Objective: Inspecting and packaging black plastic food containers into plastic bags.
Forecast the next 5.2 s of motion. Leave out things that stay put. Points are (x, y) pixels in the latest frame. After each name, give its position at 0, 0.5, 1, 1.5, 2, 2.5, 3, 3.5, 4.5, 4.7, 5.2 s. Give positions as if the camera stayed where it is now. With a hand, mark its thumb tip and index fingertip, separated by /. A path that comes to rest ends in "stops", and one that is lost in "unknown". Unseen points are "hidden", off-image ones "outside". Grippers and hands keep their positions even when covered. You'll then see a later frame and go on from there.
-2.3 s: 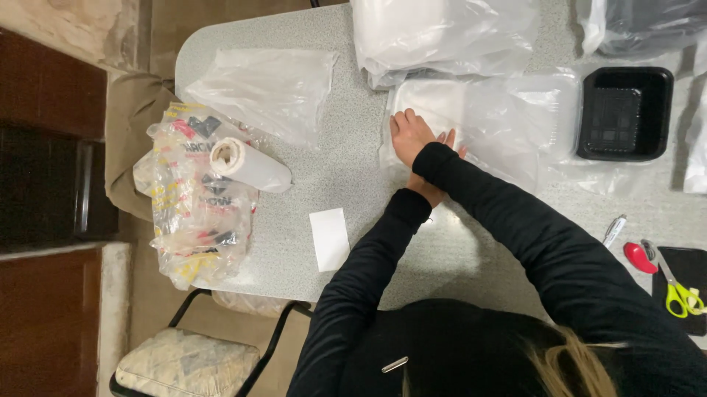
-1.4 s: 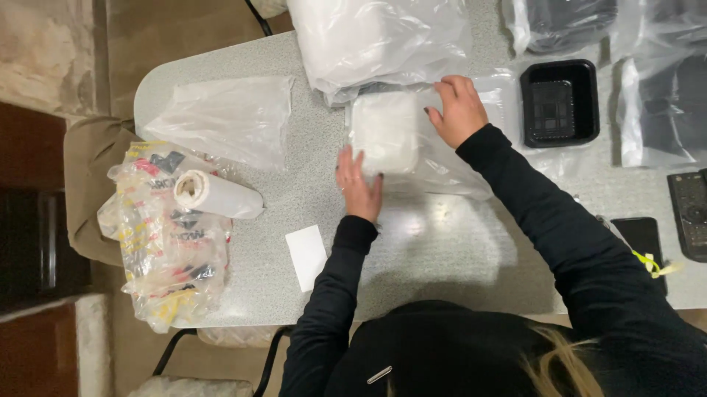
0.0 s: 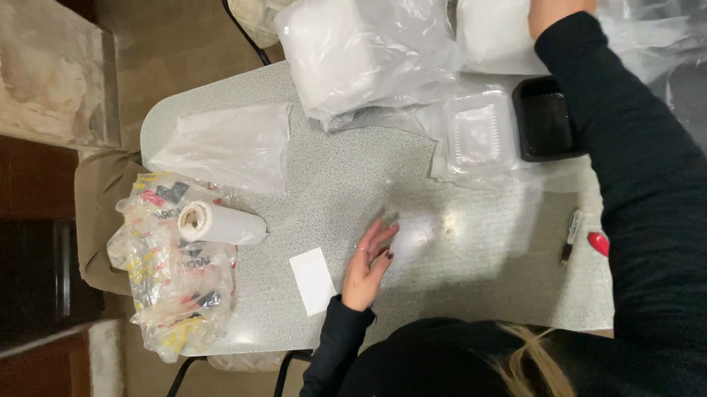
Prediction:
small bag of translucent containers: (506, 39) (448, 23) (434, 11) (434, 11) (434, 11) (434, 11) hidden hidden hidden hidden hidden
large bag of translucent containers: (351, 57) (351, 57) (351, 57) (339, 39) (337, 32) outside outside (465, 143) stops
clear plastic bag: hidden hidden hidden hidden hidden (377, 44) (377, 44) (376, 35) (330, 18) (350, 109) (395, 237)
stack of black plastic containers: hidden hidden hidden hidden hidden hidden (338, 41) (343, 39) (283, 28) (299, 111) (350, 227)
left hand: (387, 255)/(377, 218) (364, 253)/(357, 229) (352, 228)/(343, 203) (293, 52)/(276, 54) (309, 53)/(300, 61) outside (429, 8)/(422, 20) (336, 55)/(318, 66) (257, 59)/(226, 33) (273, 142)/(248, 120) (326, 249)/(312, 234)
right hand: outside/(539, 6) (458, 30)/(473, 23) outside (416, 69)/(425, 17) (430, 77)/(452, 25) (427, 130)/(436, 99) (451, 177)/(458, 147) (449, 198)/(450, 179) (451, 199)/(452, 181) (466, 192)/(463, 178) (467, 198)/(470, 188)

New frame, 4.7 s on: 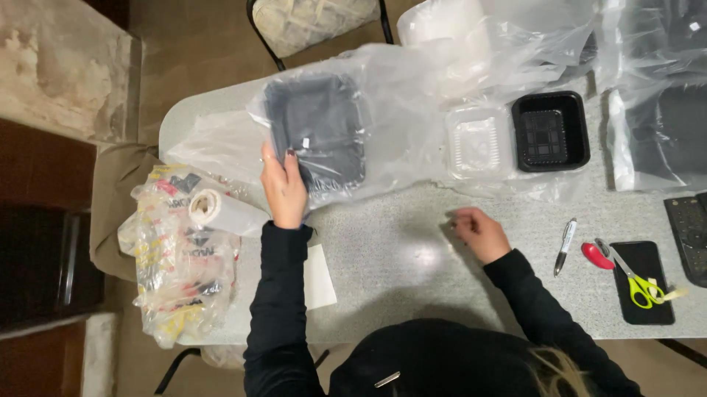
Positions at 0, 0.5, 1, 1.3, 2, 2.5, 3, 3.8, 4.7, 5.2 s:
clear plastic bag: (359, 127) (385, 272) (402, 298) (418, 323) (442, 302) (417, 304) (367, 245) (342, 385) stops
stack of black plastic containers: (316, 132) (348, 245) (358, 248) (374, 252) (405, 254) (423, 251) (508, 221) (440, 253) (421, 268) (421, 266)
left hand: (290, 155)/(272, 134) (323, 263)/(312, 247) (333, 261)/(322, 241) (348, 265)/(339, 245) (368, 266)/(361, 251) (338, 239)/(338, 241) (293, 228)/(291, 233) (387, 265)/(371, 231) (410, 291)/(375, 242) (418, 288)/(380, 250)
right hand: (459, 226)/(457, 213) (460, 230)/(463, 221) (486, 268)/(466, 257) (470, 279)/(441, 263) (434, 254)/(431, 239) (449, 253)/(460, 222) (536, 233)/(531, 212) (474, 246)/(455, 241) (441, 269)/(449, 250) (408, 273)/(409, 264)

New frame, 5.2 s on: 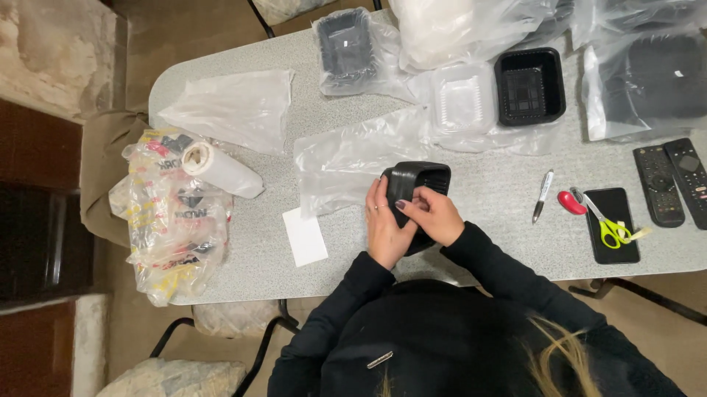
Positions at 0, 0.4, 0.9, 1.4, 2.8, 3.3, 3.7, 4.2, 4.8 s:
stack of black plastic containers: (418, 198) (411, 202) (407, 213) (420, 218) (412, 208) (410, 202) (413, 200) (413, 201) (419, 191)
black plastic container: hidden hidden hidden (373, 222) (355, 197) stops
left hand: (414, 216)/(380, 178) (414, 219)/(377, 180) (407, 223)/(376, 184) (349, 222)/(342, 201) (426, 234)/(392, 180) (429, 228)/(389, 179) (433, 222)/(391, 177) (431, 221)/(391, 178) (437, 217)/(389, 167)
right hand: (405, 207)/(405, 200) (419, 204)/(416, 196) (419, 211)/(413, 204) (426, 209)/(419, 201) (419, 210)/(413, 199) (427, 212)/(418, 211) (433, 206)/(424, 210) (434, 206)/(427, 212) (442, 187)/(434, 186)

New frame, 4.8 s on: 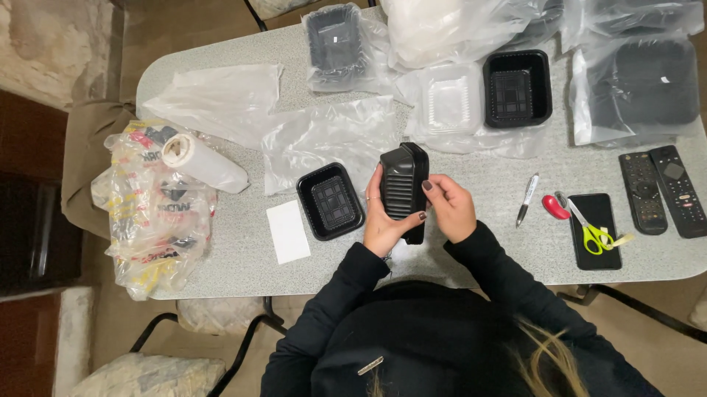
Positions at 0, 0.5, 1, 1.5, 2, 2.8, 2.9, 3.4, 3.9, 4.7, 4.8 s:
stack of black plastic containers: (404, 190) (405, 184) (408, 184) (402, 184) (399, 185) (385, 180) (385, 179) (378, 180) (363, 193) (380, 179) (385, 175)
black plastic container: hidden hidden hidden hidden hidden (406, 177) (407, 177) (426, 164) (445, 193) (442, 178) (442, 178)
left hand: (422, 216)/(374, 165) (423, 213)/(375, 158) (423, 209)/(378, 158) (420, 205)/(377, 155) (417, 201)/(370, 156) (387, 179)/(376, 161) (385, 180)/(376, 162) (366, 178)/(362, 164) (341, 193)/(344, 178) (371, 182)/(364, 164) (380, 180)/(369, 161)
right hand: (427, 186)/(420, 185) (434, 168)/(424, 179) (436, 165)/(426, 168) (425, 184)/(420, 166) (423, 189)/(417, 168) (405, 237)/(402, 223) (407, 236)/(405, 222) (433, 211)/(430, 200) (439, 229)/(433, 222) (414, 217)/(412, 195) (403, 231)/(400, 205)

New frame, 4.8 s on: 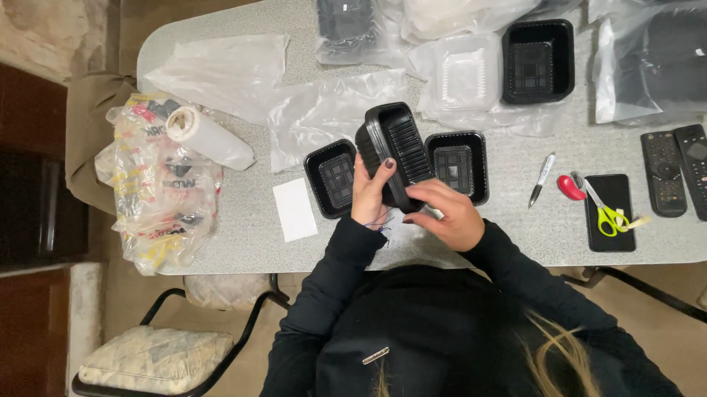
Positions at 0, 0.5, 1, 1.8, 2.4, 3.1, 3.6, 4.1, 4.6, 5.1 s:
stack of black plastic containers: (394, 157) (393, 151) (390, 151) (393, 152) (398, 155) (382, 155) (375, 156) (371, 167) (388, 163) (398, 164)
black plastic container: hidden hidden hidden hidden hidden (400, 147) (422, 143) (453, 164) stops
left hand: (389, 162)/(377, 140) (408, 175)/(373, 130) (410, 175)/(370, 131) (418, 182)/(360, 128) (426, 187)/(365, 129) (407, 183)/(359, 133) (382, 178)/(350, 137) (364, 183)/(345, 149) (403, 188)/(365, 142) (419, 193)/(369, 142)
right hand: (411, 217)/(409, 190) (414, 213)/(411, 192) (414, 212)/(414, 192) (431, 178)/(420, 173) (430, 174)/(423, 177) (412, 200)/(412, 175) (443, 204)/(446, 195) (438, 208)/(438, 201) (423, 184)/(419, 175) (422, 186)/(416, 187)

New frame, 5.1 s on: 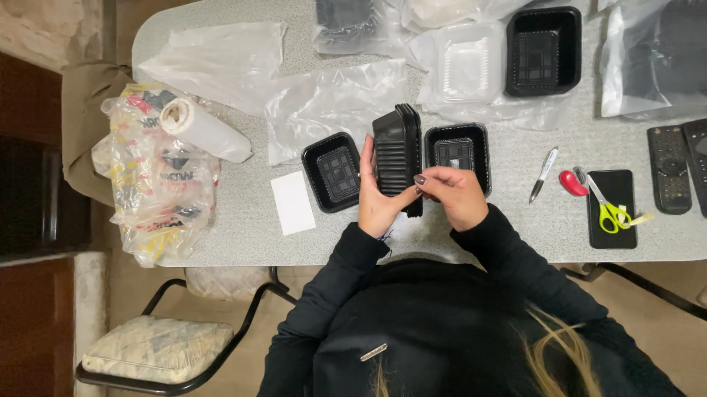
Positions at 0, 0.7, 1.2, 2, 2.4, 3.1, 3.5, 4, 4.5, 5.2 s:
stack of black plastic containers: (398, 158) (384, 160) (382, 163) (387, 153) (387, 150) (402, 154) (381, 152) (366, 160) (374, 159) (396, 158)
black plastic container: hidden (409, 151) (473, 144) (450, 157) (450, 157) (450, 157) (450, 157) (450, 157) hidden hidden
black plastic container: hidden hidden hidden hidden hidden hidden (431, 146) (482, 142) (463, 161) (462, 158)
left hand: (419, 187)/(368, 135) (401, 180)/(366, 140) (379, 177)/(364, 146) (390, 171)/(369, 136) (405, 174)/(367, 131) (425, 188)/(375, 133) (404, 180)/(359, 133) (385, 182)/(343, 141) (396, 184)/(353, 140) (417, 185)/(371, 139)
right hand: (422, 180)/(416, 181) (410, 222)/(411, 177) (449, 182)/(446, 165) (428, 190)/(429, 169) (417, 193)/(408, 183) (430, 172)/(422, 173) (460, 154)/(454, 151) (454, 160)/(457, 157) (428, 170)/(432, 158) (419, 169)/(414, 170)

